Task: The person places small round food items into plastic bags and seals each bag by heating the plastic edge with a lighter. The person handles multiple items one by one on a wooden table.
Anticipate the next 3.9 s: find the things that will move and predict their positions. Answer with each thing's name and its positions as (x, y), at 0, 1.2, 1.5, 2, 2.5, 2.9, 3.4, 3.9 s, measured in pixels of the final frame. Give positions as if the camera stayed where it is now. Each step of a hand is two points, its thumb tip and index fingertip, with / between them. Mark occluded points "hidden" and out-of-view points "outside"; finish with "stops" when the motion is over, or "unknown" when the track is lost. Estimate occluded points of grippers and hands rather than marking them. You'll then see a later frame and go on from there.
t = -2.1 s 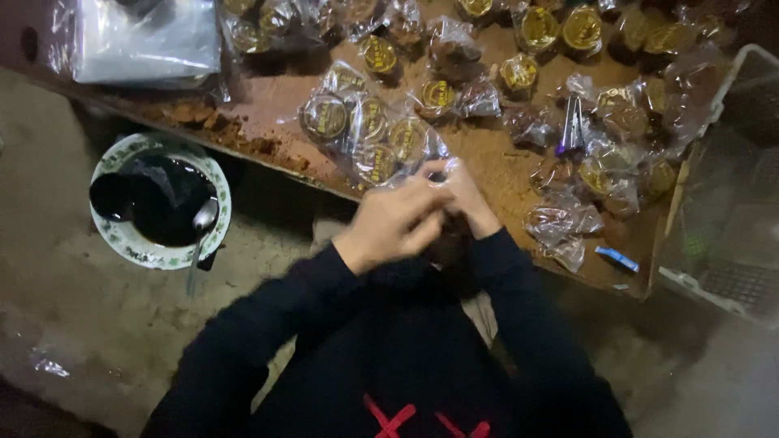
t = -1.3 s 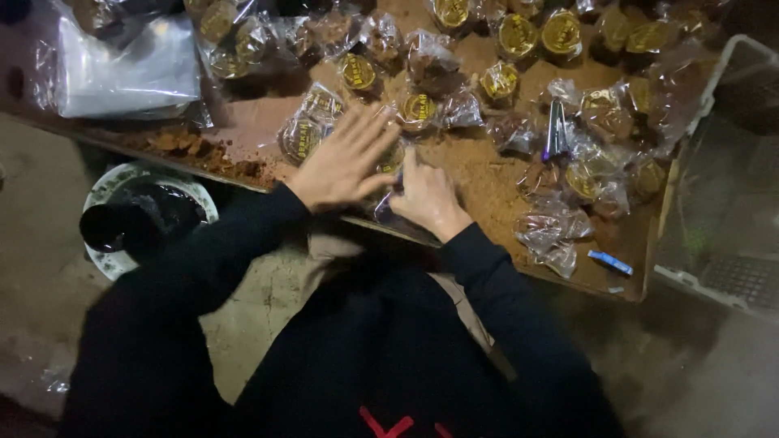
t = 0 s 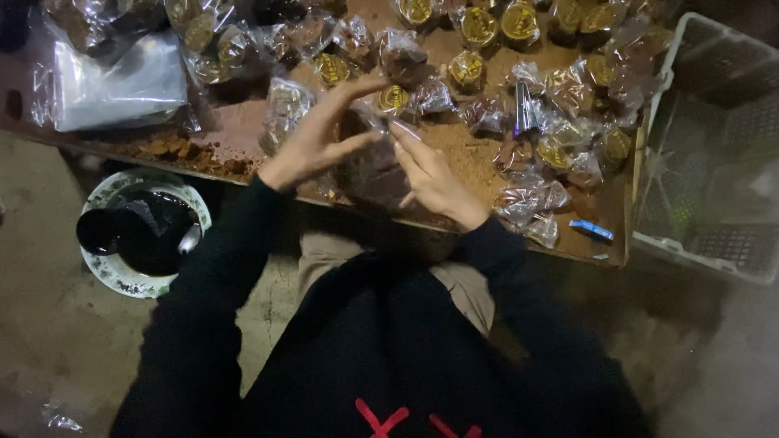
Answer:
clear bag filled with round cakes: (347, 146) (407, 185) (421, 187) (417, 186) (433, 189) (421, 185) (442, 173) (469, 169)
purple and metal stapler: (522, 109) (522, 109) (522, 109) (522, 109) (522, 109) (522, 109) (522, 109) (539, 110)
left hand: (378, 137)/(383, 83) (424, 218)/(425, 149) (425, 185)/(411, 147) (417, 176)/(410, 132) (426, 180)/(411, 188) (431, 202)/(427, 176) (432, 175)/(431, 166) (460, 171)/(454, 166)
right hand: (394, 150)/(387, 123) (418, 193)/(419, 187) (418, 197)/(425, 193) (421, 179)/(422, 166) (448, 169)/(453, 152) (430, 190)/(434, 187) (496, 113)/(504, 113) (517, 93)/(512, 115)

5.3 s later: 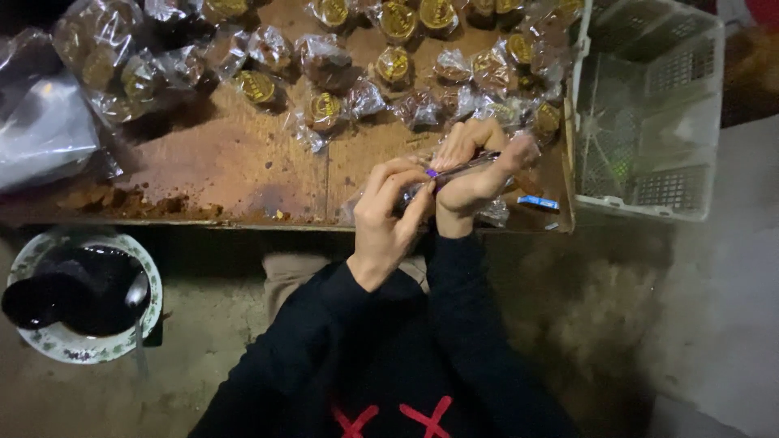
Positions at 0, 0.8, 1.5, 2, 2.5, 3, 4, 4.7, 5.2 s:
clear bag filled with round cakes: (414, 189) (416, 191) (410, 157) (355, 148) (332, 152) (334, 158) (335, 157) (350, 152) (347, 154)
purple and metal stapler: (466, 165) (465, 165) (595, 242) (524, 253) (484, 224) (528, 228) (592, 241) (568, 239) (440, 237)
left hand: (428, 185)/(427, 178) (429, 183)/(428, 174) (392, 165)/(391, 161) (314, 123)/(310, 122) (274, 127)/(273, 133) (274, 138)/(273, 142) (277, 148)/(274, 150) (296, 125)/(291, 125) (432, 253)/(427, 247)
right hand: (534, 147)/(468, 161) (530, 123)/(475, 150) (660, 232)/(621, 245) (578, 221)/(540, 242) (524, 179)/(493, 205) (583, 208)/(538, 220) (647, 236)/(611, 240) (616, 224)/(584, 230) (470, 181)/(437, 217)

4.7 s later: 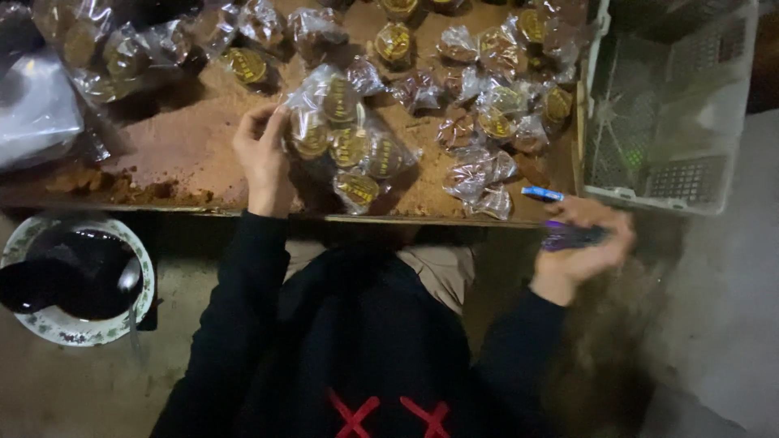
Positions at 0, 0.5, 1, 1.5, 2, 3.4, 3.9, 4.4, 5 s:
clear bag filled with round cakes: (344, 137) (339, 141) (339, 141) (339, 141) (340, 142) (393, 176) (402, 157) (371, 148) hidden
purple and metal stapler: (572, 236) (434, 231) (404, 252) (423, 252) (420, 196) (431, 160) (493, 156) (569, 180) (550, 195)
left hand: (286, 109)/(282, 108) (426, 248)/(422, 241) (402, 277)/(388, 278) (415, 261)/(403, 270) (292, 116)/(288, 129) (395, 165)/(391, 157) (396, 168)/(390, 159) (358, 192)/(338, 150) (201, 15)/outside
right hand: (624, 221)/(590, 227) (468, 173)/(432, 210) (393, 263)/(392, 287) (407, 228)/(380, 235) (383, 189)/(379, 190) (434, 134)/(412, 154) (559, 133)/(500, 135) (561, 169)/(584, 150) (564, 177)/(565, 173)

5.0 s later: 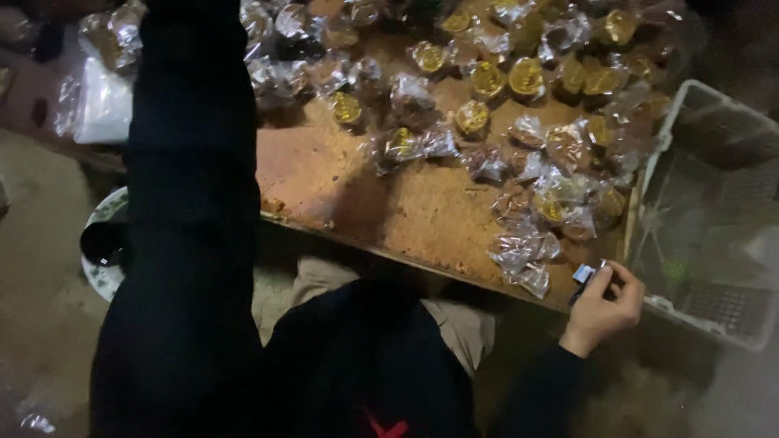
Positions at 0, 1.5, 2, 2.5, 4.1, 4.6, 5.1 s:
purple and metal stapler: (593, 283) (602, 281) (606, 265) stops
clear plastic bag: hidden hidden (335, 132) (369, 151) hidden (307, 164) (342, 140)
left hand: (336, 65)/(307, 3) (126, 43)/(132, 46) (377, 204)/(385, 203) (402, 218)/(404, 206) unknown
right hand: (611, 269)/(612, 266) (606, 267)/(605, 262) (511, 248)/(494, 235) (410, 183)/(412, 192) unknown

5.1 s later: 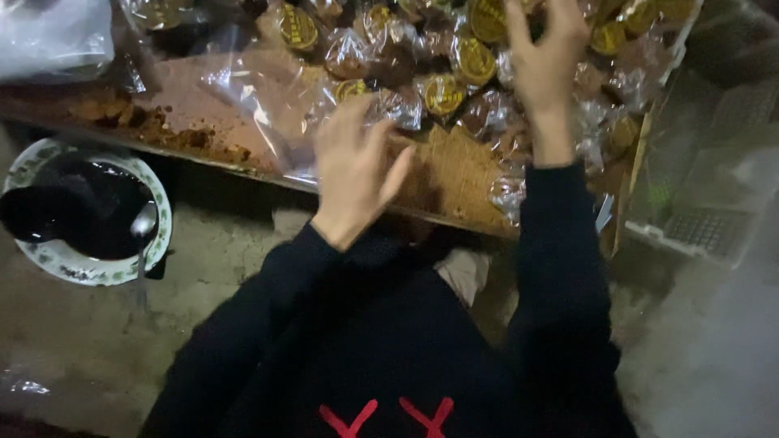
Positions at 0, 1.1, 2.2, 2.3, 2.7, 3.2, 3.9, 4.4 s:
clear plastic bag: (274, 116) (274, 116) (243, 131) (234, 131) (250, 120) (245, 128) (240, 134) (256, 127)
wrapped round cake with yellow label: hidden (443, 192) (318, 146) (324, 132) (411, 156) (407, 159) (338, 200) (411, 194)
left hand: (407, 146)/(393, 129) (419, 133)/(424, 103) (297, 190)/(286, 153) (288, 172)/(288, 147) (308, 166)/(289, 156) (303, 157)/(293, 164) (301, 176)/(291, 167) outside
right hand: (522, 23)/outside (435, 177)/(435, 158) (307, 143)/(290, 126) (311, 127)/(299, 101) (390, 157)/(389, 134) (394, 169)/(394, 145) (325, 204)/(318, 187) (405, 196)/(396, 166)

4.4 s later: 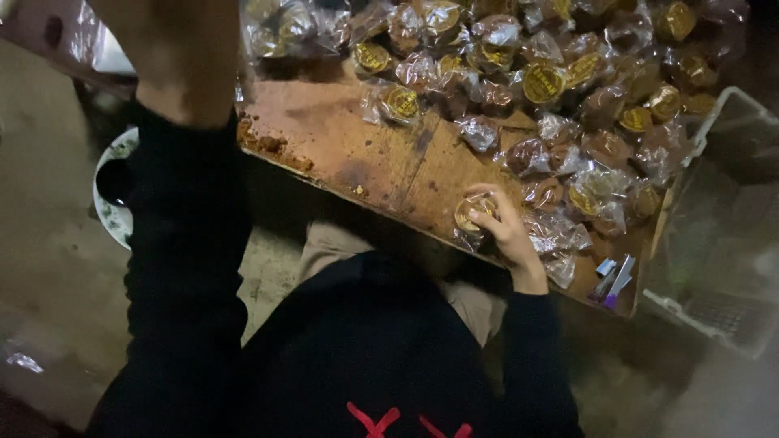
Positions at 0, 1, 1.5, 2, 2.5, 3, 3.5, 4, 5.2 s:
clear plastic bag: (356, 118) (385, 113) (370, 107) (408, 112) (423, 111) (429, 112) (428, 107) (423, 112) (423, 115)
wrapped round cake with yellow label: (475, 214) (430, 193) (425, 193) (432, 153) (442, 139) stops
wrapped round cake with yellow label: (543, 83) (543, 83) (543, 83) (543, 83) (543, 83) (538, 80) (564, 52) (476, 30) (446, 201)
left hand: outside (407, 180)/(403, 171) (402, 187)/(405, 170) (405, 196)/(423, 144) (412, 198)/(437, 151) (402, 205)/(440, 150) (410, 204)/(436, 150) (421, 196)/(436, 150) (422, 163)/(427, 127)
right hand: (469, 214)/(466, 186) (419, 191)/(416, 176) (414, 186)/(413, 168) (429, 165)/(445, 129) (418, 196)/(422, 173) (535, 92)/(548, 61) (546, 52)/(566, 33) (462, 49)/(471, 12) (433, 198)/(428, 183)

